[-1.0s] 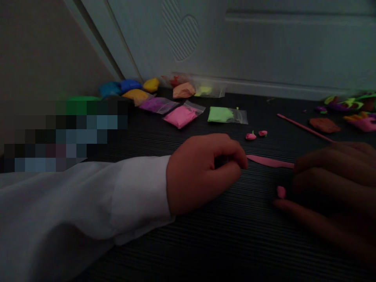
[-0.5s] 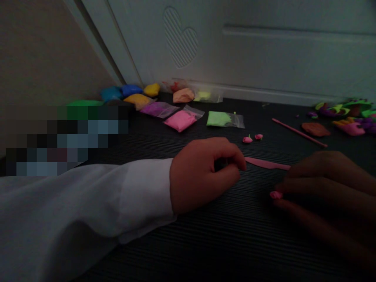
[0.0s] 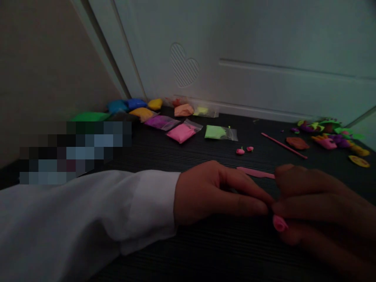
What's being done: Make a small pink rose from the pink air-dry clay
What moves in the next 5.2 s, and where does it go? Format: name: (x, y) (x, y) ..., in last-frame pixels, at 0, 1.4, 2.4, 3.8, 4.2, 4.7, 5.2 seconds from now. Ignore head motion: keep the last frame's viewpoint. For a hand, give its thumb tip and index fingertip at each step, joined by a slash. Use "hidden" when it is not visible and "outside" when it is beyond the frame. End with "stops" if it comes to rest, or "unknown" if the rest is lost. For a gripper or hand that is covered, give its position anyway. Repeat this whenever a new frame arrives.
small pink clay rosebud: (280, 224) (268, 206) (263, 198) (262, 195) (263, 197) (263, 200) (263, 202)
left hand: (264, 214)/(283, 215) (263, 215)/(275, 205) (259, 200)/(264, 195) (257, 196)/(270, 193) (259, 194)/(263, 199) (257, 198)/(261, 202) (259, 198)/(261, 203)
right hand: (283, 235)/(275, 218) (270, 215)/(269, 202) (270, 198)/(268, 201) (265, 198)/(266, 197) (270, 200)/(265, 195) (266, 199)/(264, 203) (264, 201)/(265, 207)

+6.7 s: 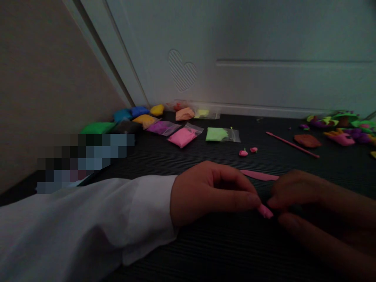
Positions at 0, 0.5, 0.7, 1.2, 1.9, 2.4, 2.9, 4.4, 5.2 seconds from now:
small pink clay rosebud: (266, 211) (264, 211) (265, 209) (265, 210) (263, 213) (260, 213) (261, 211) (259, 199) (274, 217)
left hand: (263, 204)/(260, 210) (262, 202)/(257, 213) (262, 204)/(262, 212) (262, 205)/(259, 208) (260, 206)/(263, 217) (263, 203)/(263, 216) (264, 203)/(261, 214) (260, 192)/(265, 201) (270, 209)/(274, 219)
right hand: (281, 221)/(272, 212) (277, 223)/(269, 213) (277, 215)/(267, 212) (278, 220)/(267, 213) (278, 222)/(270, 219) (276, 223)/(269, 222) (271, 223)/(265, 216) (281, 227)/(270, 207) (273, 220)/(269, 207)

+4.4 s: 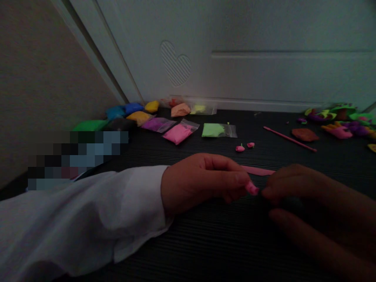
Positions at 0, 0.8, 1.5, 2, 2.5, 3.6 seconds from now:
small pink clay rosebud: (251, 189) (266, 206) (269, 203) (269, 203) (250, 188) (243, 195)
left hand: (252, 182)/(257, 191) (263, 199)/(266, 208) (264, 208)/(272, 208) (264, 207)/(273, 206) (220, 144)/(224, 151) (225, 169)/(234, 168)
right hand: (274, 216)/(263, 197) (265, 209)/(261, 196) (264, 209)/(265, 202) (266, 208)/(264, 203) (258, 194)/(251, 189) (257, 195)/(240, 185)

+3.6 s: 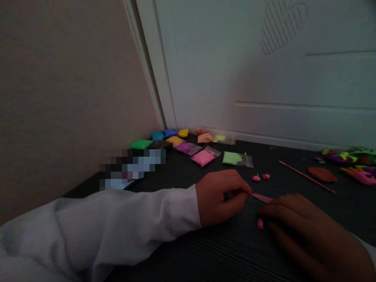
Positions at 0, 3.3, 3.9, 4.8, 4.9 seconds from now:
bag of light green clay: (236, 159) (236, 159) (245, 171) (265, 200) (264, 201)
left hand: (245, 196)/(252, 197) (156, 177)/(153, 152) unknown
right hand: (274, 226)/(258, 214) (278, 226)/(264, 225) (282, 224)/(266, 223) (295, 209)/(294, 211) (295, 212)/(297, 212)

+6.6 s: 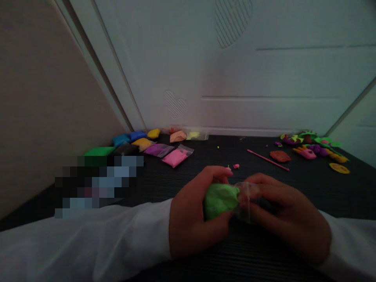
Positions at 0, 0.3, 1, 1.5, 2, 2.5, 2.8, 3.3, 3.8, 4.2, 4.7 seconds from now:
bag of light green clay: (227, 201) (228, 202) (231, 214) (221, 190) (203, 157) (208, 156) stops
tiny bit of light green clay: hidden hidden hidden (273, 177) (256, 193) (250, 195) (247, 196) (256, 210) (252, 214) (245, 211) hidden
left hand: (227, 211)/(233, 178) (237, 196)/(230, 194) (241, 209)/(236, 209) (225, 180)/(221, 182) (205, 157)/(202, 146) (208, 164)/(205, 150) (207, 164)/(205, 146) (220, 214)/(238, 204) (219, 213)/(233, 209) (220, 213)/(234, 211) (219, 213)/(232, 214)
right hand: (247, 206)/(236, 206) (251, 200)/(237, 195) (251, 207)/(237, 203) (269, 181)/(266, 183) (257, 196)/(251, 200) (256, 209)/(241, 212) (252, 202)/(238, 189) (248, 215)/(254, 216) (251, 220)/(248, 219) (252, 224)/(240, 208) (259, 233)/(243, 214)

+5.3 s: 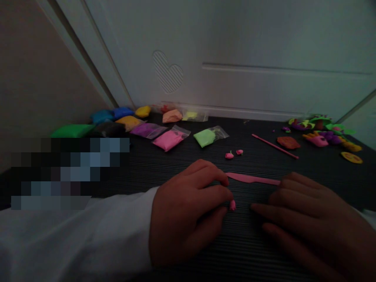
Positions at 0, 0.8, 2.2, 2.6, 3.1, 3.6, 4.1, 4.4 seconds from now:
right hand: (266, 226)/(246, 209) (267, 233)/(252, 223) (268, 226)/(246, 208) (269, 230)/(251, 219) (269, 236)/(249, 222) (272, 229)/(249, 209) (268, 223)/(249, 210) (268, 223)/(246, 207)

